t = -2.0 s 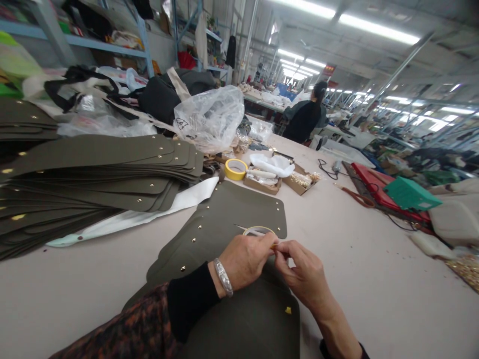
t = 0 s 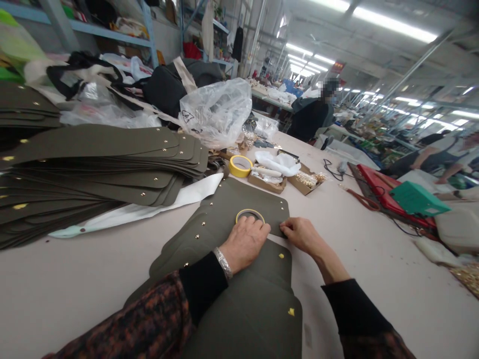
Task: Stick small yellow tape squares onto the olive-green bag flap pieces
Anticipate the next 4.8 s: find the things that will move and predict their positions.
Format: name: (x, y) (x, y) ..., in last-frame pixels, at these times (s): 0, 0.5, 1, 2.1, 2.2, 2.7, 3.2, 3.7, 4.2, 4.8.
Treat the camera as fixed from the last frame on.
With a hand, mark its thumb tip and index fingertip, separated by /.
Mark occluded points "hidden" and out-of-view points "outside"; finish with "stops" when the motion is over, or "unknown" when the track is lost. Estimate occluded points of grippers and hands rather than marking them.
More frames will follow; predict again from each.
thin yellow tape roll: (250, 220) (249, 224) (260, 233) (254, 228) (254, 228) (254, 228) (254, 226) (261, 227) (261, 228) (247, 219)
left hand: (260, 235)/(264, 236) (262, 236)/(265, 238) (275, 246)/(284, 232) (268, 245)/(267, 248) (268, 244)/(267, 248) (266, 243)/(267, 247) (265, 241)/(267, 244) (277, 241)/(286, 222) (274, 239)/(273, 242) (257, 232)/(261, 235)
right hand: (284, 227)/(282, 234) (283, 255)/(284, 266) (285, 250)/(280, 245) (287, 235)/(289, 243) (286, 236)/(287, 242) (296, 234)/(293, 233) (287, 236)/(287, 244) (290, 240)/(283, 233) (284, 244)/(278, 246) (283, 218)/(286, 223)

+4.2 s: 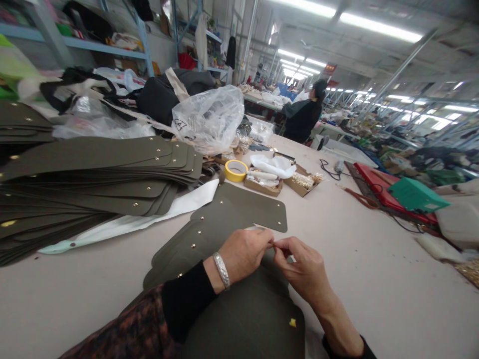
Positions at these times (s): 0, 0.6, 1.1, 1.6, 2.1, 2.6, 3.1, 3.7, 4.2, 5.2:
thin yellow tape roll: (257, 233) (244, 225) (244, 224) (247, 224) (252, 220) (260, 225) (262, 227) (258, 232) stops
left hand: (270, 244)/(270, 247) (254, 237)/(258, 240) (254, 239)/(258, 240) (257, 238)/(260, 240) (264, 235)/(265, 232) (274, 239)/(287, 221) (275, 239)/(276, 240) (271, 244)/(271, 248) stops
right hand: (281, 249)/(275, 252) (280, 222)/(284, 227) (282, 221)/(283, 216) (280, 221)/(283, 230) (281, 232)/(279, 236) (286, 244)/(280, 237) (286, 244)/(280, 246) (293, 234)/(294, 244) (289, 236)/(289, 245) (286, 235)/(284, 240)

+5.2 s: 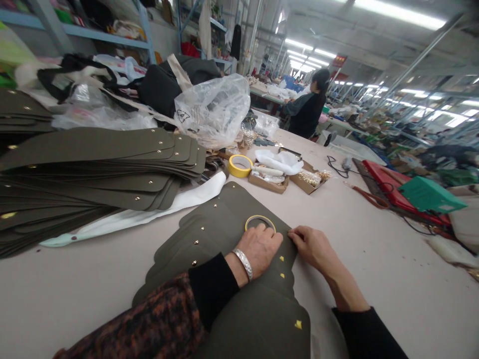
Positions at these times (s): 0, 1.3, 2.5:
thin yellow tape roll: (260, 227) (112, 248) (112, 248)
stack of olive-green bag flaps: (237, 294) (223, 339) hidden
left hand: (274, 243)/(275, 246) outside unknown
right hand: (293, 234)/(290, 239) (248, 240)/(247, 224) outside

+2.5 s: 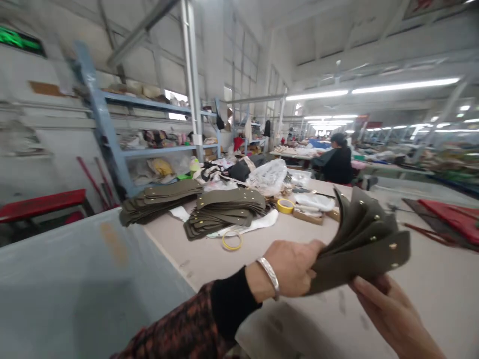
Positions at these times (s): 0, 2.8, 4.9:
stack of olive-green bag flaps: (358, 247) (312, 256) (298, 218)
left hand: (315, 277)/(320, 258) (273, 238)/(269, 215) (218, 223)/(217, 223)
right hand: (359, 280)/(356, 265) (340, 263)/(340, 267) (289, 210)/(290, 210)

